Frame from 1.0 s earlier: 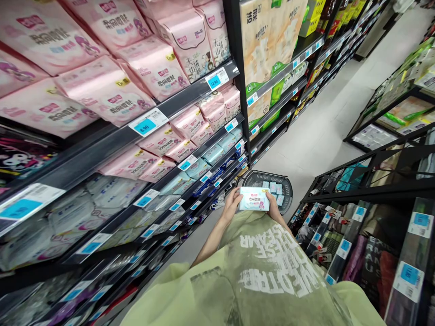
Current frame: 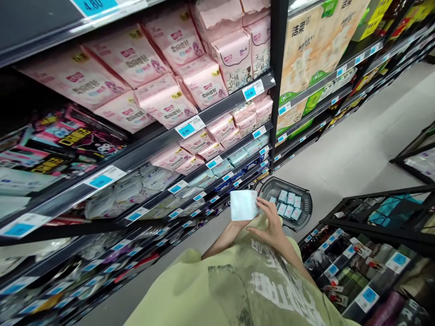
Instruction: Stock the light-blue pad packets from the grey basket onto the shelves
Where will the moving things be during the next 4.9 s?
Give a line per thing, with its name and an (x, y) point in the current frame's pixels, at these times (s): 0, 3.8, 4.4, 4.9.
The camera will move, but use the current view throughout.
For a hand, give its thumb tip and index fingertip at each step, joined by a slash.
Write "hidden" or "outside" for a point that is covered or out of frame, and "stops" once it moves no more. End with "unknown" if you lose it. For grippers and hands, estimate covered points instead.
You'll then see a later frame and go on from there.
light-blue pad packet: hidden (289, 199) (291, 199) (281, 209)
right hand: (248, 226)/(255, 203) (285, 204)/(292, 205) (292, 202)/(296, 205) (283, 214)/(280, 215)

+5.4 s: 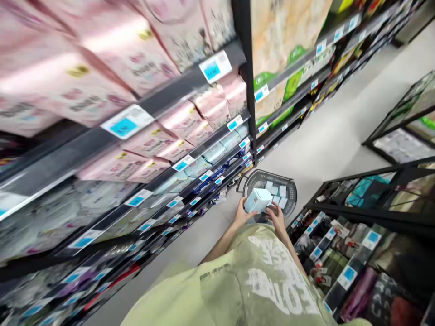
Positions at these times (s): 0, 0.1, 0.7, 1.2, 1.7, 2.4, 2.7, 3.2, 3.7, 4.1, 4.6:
light-blue pad packet: (258, 200) (260, 205) (259, 207) (258, 201) (258, 202) (248, 209) (248, 204) (234, 204) (221, 202) (232, 218) (249, 221)
left hand: (256, 211)/(250, 199) (255, 212)/(250, 200) (248, 209)/(249, 196) (248, 205)/(247, 192) (248, 205)/(249, 192) (246, 217)/(239, 208) (242, 212)/(235, 206) (226, 210)/(227, 197) (195, 184)/(199, 181) (182, 175)/(184, 176) (182, 183)/(175, 183)
right hand: (268, 208)/(271, 203) (275, 205)/(272, 201) (267, 208)/(269, 192) (269, 198)/(267, 189) (270, 197)/(268, 189) (256, 217)/(254, 210) (254, 213)/(254, 206) (238, 194)/(242, 184) (224, 198)/(230, 191) (236, 213)/(240, 207) (254, 217)/(255, 212)

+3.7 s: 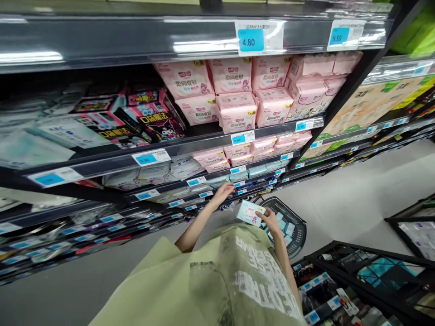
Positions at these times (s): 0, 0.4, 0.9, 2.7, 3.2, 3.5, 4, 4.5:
light-blue pad packet: (251, 214) (254, 232) (260, 243) hidden hidden hidden hidden hidden
light-blue pad packet: hidden hidden hidden hidden hidden hidden (275, 217) (272, 228)
left hand: (237, 189)/(237, 188) (228, 177)/(227, 178) (225, 183)/(219, 181) (221, 194)/(230, 185) (221, 195)/(230, 186) (221, 198)/(228, 190) (242, 242)/(244, 241) (263, 246)/(266, 245)
right hand: (256, 212)/(260, 207) (261, 230)/(262, 225) (267, 242)/(266, 237) unknown

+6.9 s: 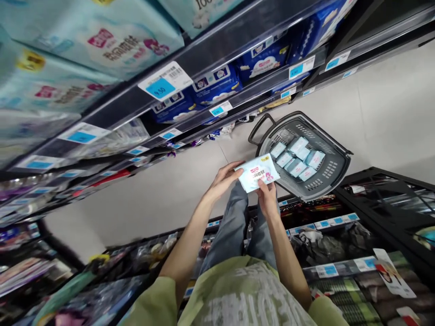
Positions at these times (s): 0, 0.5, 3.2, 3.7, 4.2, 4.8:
left hand: (243, 169)/(245, 162) (241, 159)/(245, 158) unknown
right hand: (260, 178)/(263, 172) (270, 171)/(268, 168) unknown

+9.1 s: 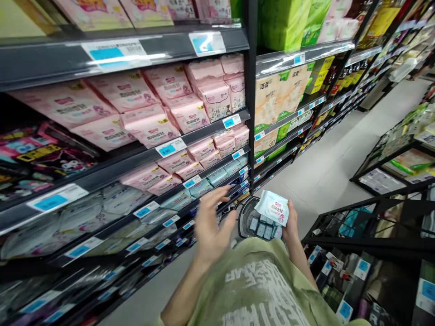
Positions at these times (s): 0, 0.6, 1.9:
light-blue pad packet: (273, 207) (267, 211) (244, 210)
right hand: (288, 200)/(283, 205) (282, 200)/(278, 208) (263, 209)/(262, 206)

